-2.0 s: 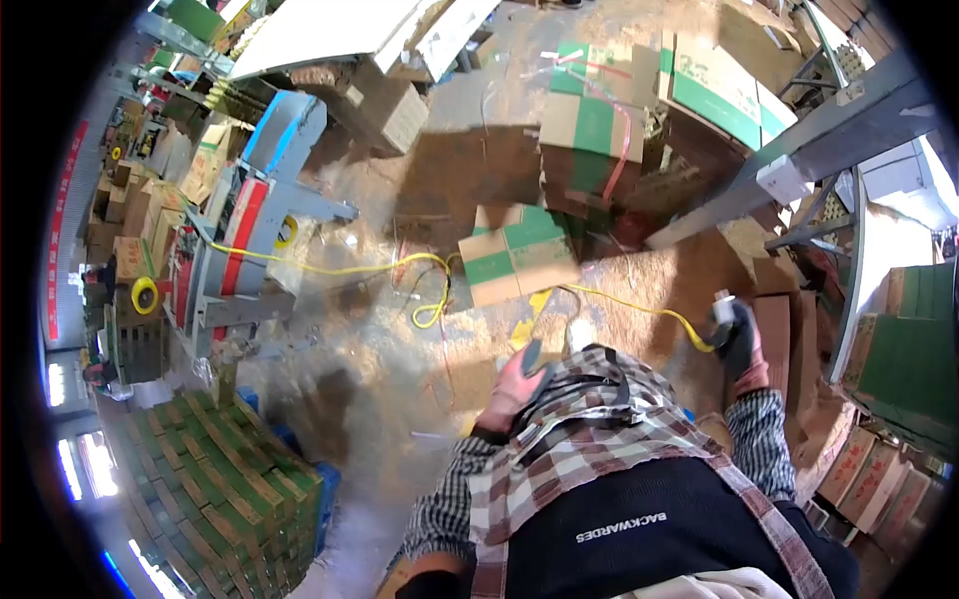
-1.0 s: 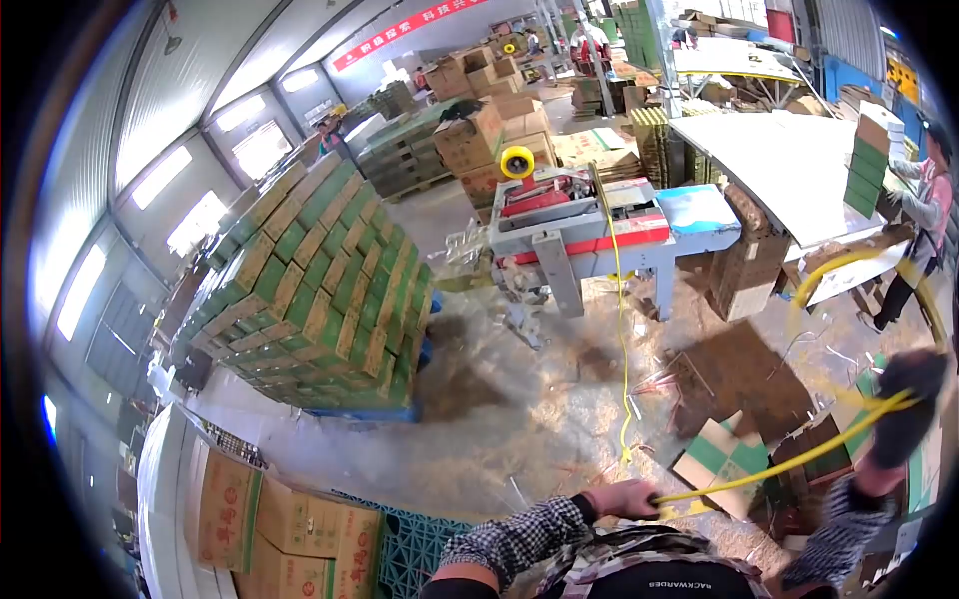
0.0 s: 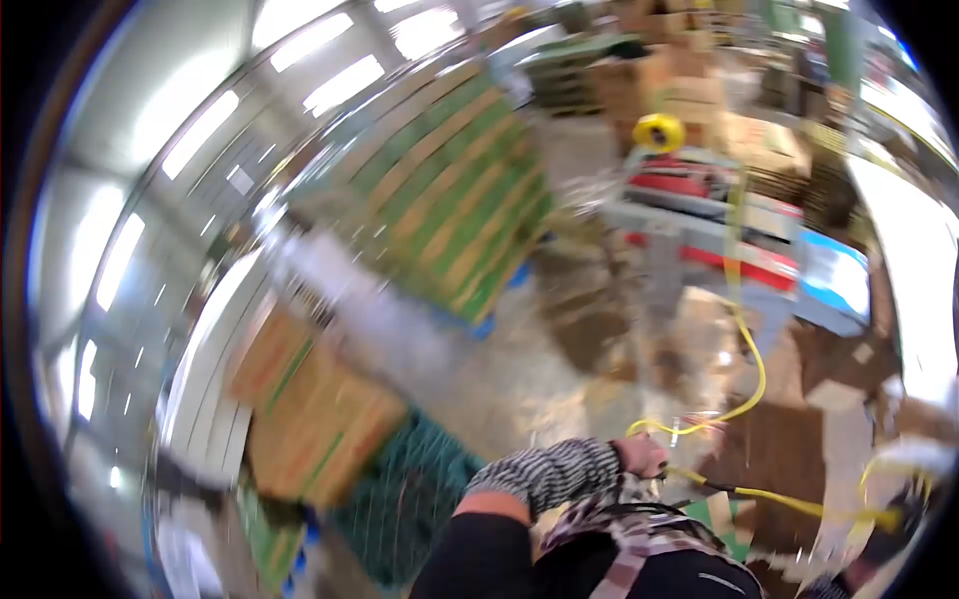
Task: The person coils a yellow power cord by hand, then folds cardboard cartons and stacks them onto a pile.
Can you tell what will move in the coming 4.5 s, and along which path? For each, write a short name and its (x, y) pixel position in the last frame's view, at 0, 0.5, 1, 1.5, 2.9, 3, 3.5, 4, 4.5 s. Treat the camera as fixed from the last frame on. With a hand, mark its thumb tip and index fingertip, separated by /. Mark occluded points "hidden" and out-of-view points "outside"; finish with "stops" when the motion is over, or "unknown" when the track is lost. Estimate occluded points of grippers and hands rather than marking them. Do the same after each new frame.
yellow power cord: (749, 491) (721, 318) (729, 291) (762, 267) (838, 219) (827, 241) (808, 249) (760, 339) (746, 455)
carton sealing machine: (719, 225) (719, 225) (719, 225) (719, 225) (711, 251) (702, 253) (708, 251) (687, 287) (632, 310)
left hand: (659, 473)/(654, 460) (716, 374)/(718, 372) (563, 334)/(566, 340) (789, 216)/(795, 217) (739, 216)/(721, 209) (740, 218)/(722, 207) (732, 225)/(723, 209) (673, 273)/(672, 252) (596, 297)/(606, 276)
right hand: (905, 455)/(899, 447) (793, 317)/(783, 312) (887, 284)/(877, 278) (788, 287)/(771, 278) (821, 224)/(823, 228) (796, 234)/(800, 240) (784, 243)/(787, 247) (731, 323)/(736, 331) (766, 462)/(762, 456)

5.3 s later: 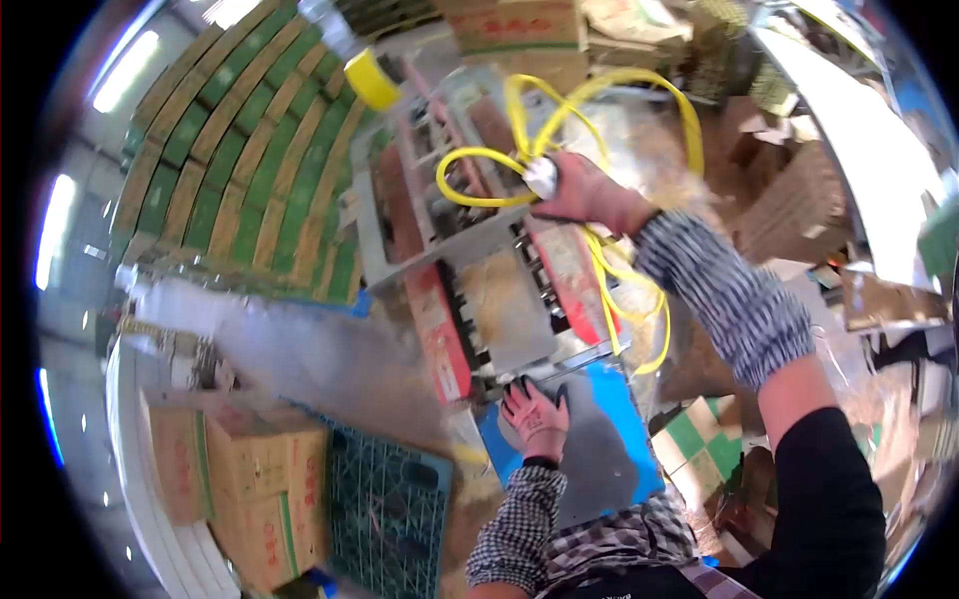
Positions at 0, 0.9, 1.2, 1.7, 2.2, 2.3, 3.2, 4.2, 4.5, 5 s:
yellow power cord: (554, 142) (561, 229) (591, 251) (591, 265) (603, 183) (577, 197) (423, 329) (422, 347) (439, 436) (489, 538)
carton sealing machine: (487, 270) (508, 303) (530, 314) (530, 317) (530, 271) (501, 299) (389, 404) (390, 425) (401, 477) (422, 557)
left hand: (560, 393)/(524, 377) (525, 392)/(501, 388) (536, 405)/(513, 399) (534, 420)/(510, 409) (549, 348)/(525, 345) (523, 394)/(497, 387) (429, 493)/(407, 480) (423, 504)/(402, 493) (423, 535)/(406, 524) (432, 583)/(416, 571)
right hand: (530, 209)/(531, 167) (555, 260)/(558, 224) (579, 284)/(581, 247) (581, 309)/(582, 269) (599, 203)/(598, 179) (578, 220)/(576, 191) (430, 369)/(415, 317) (418, 400)/(408, 364) (444, 485)/(432, 444) (484, 563)/(476, 526)

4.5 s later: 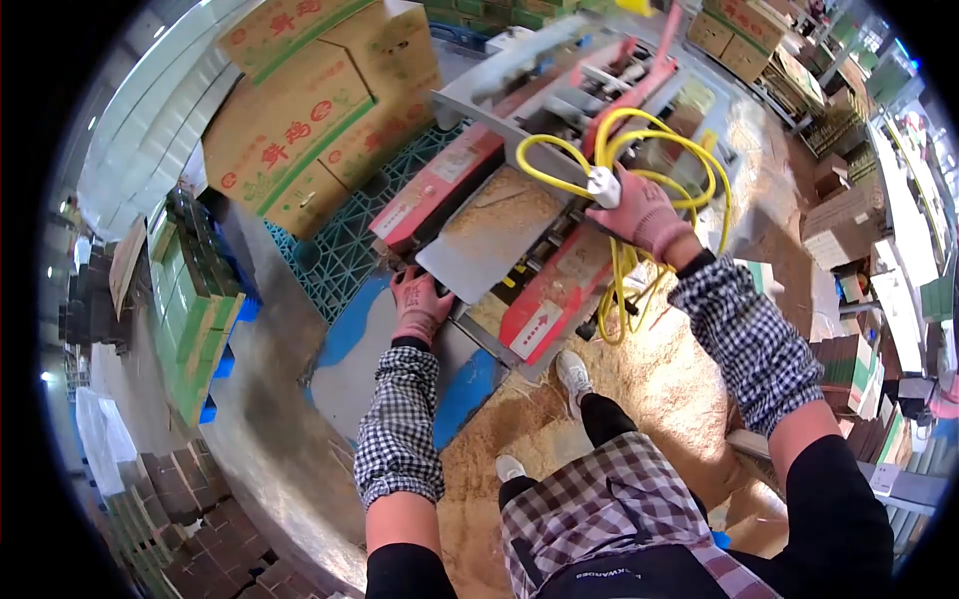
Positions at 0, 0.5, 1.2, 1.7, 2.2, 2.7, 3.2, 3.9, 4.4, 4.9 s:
yellow power cord: (629, 165) (613, 276) (650, 515) (795, 452) (801, 248) (771, 284) (753, 328) (724, 335) (649, 382) (626, 428)
carton sealing machine: (524, 195) (493, 277) (527, 324) (614, 318) (678, 259) (657, 267) (540, 350) (474, 485) (409, 566) (391, 567)
left hand: (454, 289)/(441, 270) (424, 348)/(413, 326) (412, 416)/(405, 391) (571, 455)/(573, 432) (593, 352)/(590, 347) (590, 337)/(593, 330) (583, 426)/(577, 415) (522, 563)/(525, 556) outside outside
right hand: (588, 211)/(604, 173) (569, 313)/(599, 262) (603, 550)/(649, 519) (816, 426)/(822, 422) (806, 280)/(799, 261) (772, 211)/(760, 229) (750, 215)/(753, 229) (682, 276)/(694, 279) (576, 320)/(584, 321) (572, 345)/(575, 348)

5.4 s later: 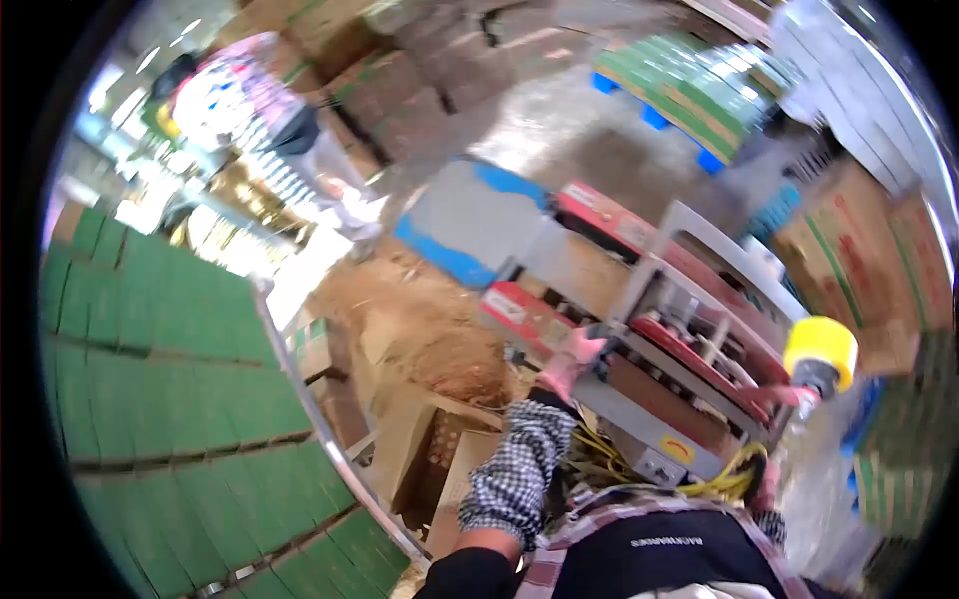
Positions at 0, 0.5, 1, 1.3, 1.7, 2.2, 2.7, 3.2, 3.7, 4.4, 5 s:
yellow power cord: (716, 482) (706, 451) (705, 352) (694, 318) (697, 341) (749, 326) (744, 280) (743, 285) (706, 252) (705, 377) (624, 460)
carton sealing machine: (637, 314) (592, 323) (599, 269) (593, 266) (564, 302) (553, 282) (543, 291) (541, 287) (509, 293) (500, 282) (500, 282)
left hand: (611, 337)/(612, 338) (558, 355)/(558, 360) (545, 302)/(549, 315) (542, 308)/(551, 316) (550, 329)/(556, 337) (556, 333)/(565, 343) (557, 345)/(558, 342) (546, 338)/(551, 334) (512, 333)/(513, 331) (760, 364)/(745, 335) outside/(635, 598)
right hand: (758, 450)/(751, 455) (767, 404)/(765, 410) (767, 305)/(770, 311) (770, 272)/(770, 279) (747, 270)/(750, 272) (747, 278)/(749, 276) (738, 270)/(740, 269) (737, 251)/(740, 249) (687, 199)/(692, 200) (772, 337)/(769, 330) (685, 474)/(684, 484)

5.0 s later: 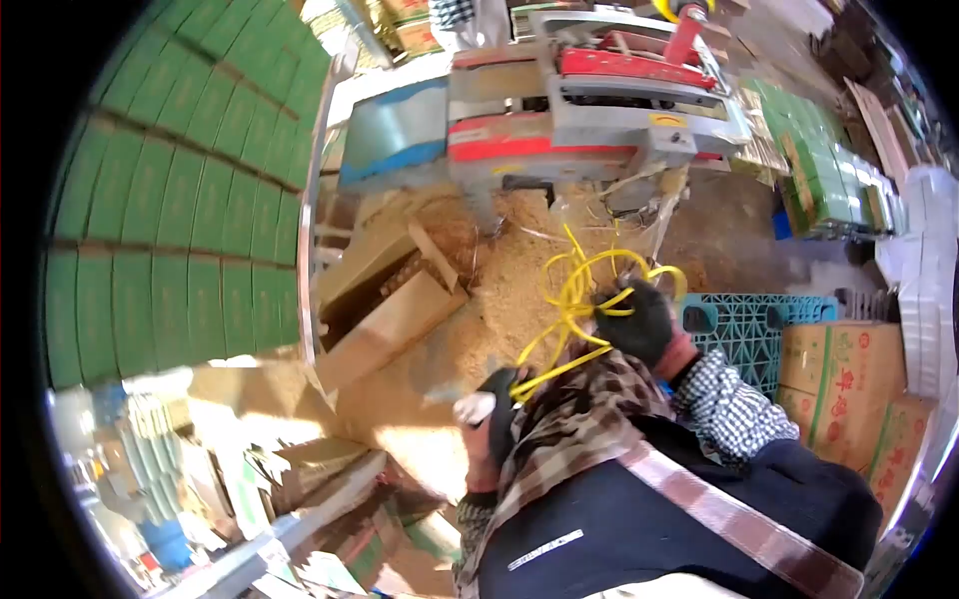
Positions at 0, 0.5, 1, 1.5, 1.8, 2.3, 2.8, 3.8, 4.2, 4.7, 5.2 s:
yellow power cord: (577, 307) (422, 410) (358, 494) (362, 494) (364, 480) (396, 423) stops
green and brown carton: (135, 67) (135, 67) (135, 67) (135, 67) (135, 67) (135, 67) (135, 67) (135, 67) (135, 67) hidden (386, 73)
left hand: (503, 399)/(509, 384) (310, 552)/(310, 540) (281, 576)/(283, 573) (278, 560)/(278, 567) (282, 558)/(279, 556) (283, 537)/(279, 553) (415, 378)/(409, 353) (355, 154)/(359, 154) unknown
right hand: (628, 282)/(622, 289) (377, 461)/(372, 465) (328, 440)/(328, 440) (347, 486)/(349, 481) (345, 502)/(338, 490) (422, 418)/(431, 410) (537, 259)/(531, 258) (380, 150)/(388, 145) (330, 108)/(328, 107) outside (433, 85)/(448, 75)

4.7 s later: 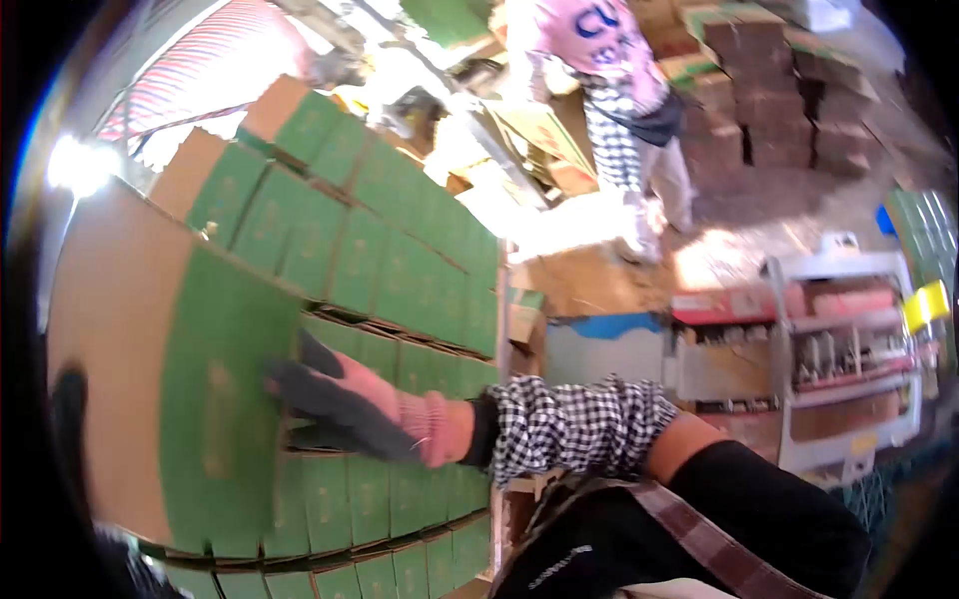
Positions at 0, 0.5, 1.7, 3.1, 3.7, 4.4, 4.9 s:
green and brown carton: (172, 382) (575, 358) (711, 355) hidden hidden hidden hidden
left hand: (166, 432)/(154, 391) (601, 421)/(583, 377) (199, 352)/(196, 341) (180, 353)/(151, 328) (184, 341)/(137, 315) unknown
right hand: (300, 397)/(287, 343) (630, 358)/(645, 337) (557, 411)/(546, 391) (542, 526)/(506, 512) (543, 479)/(513, 457) unknown

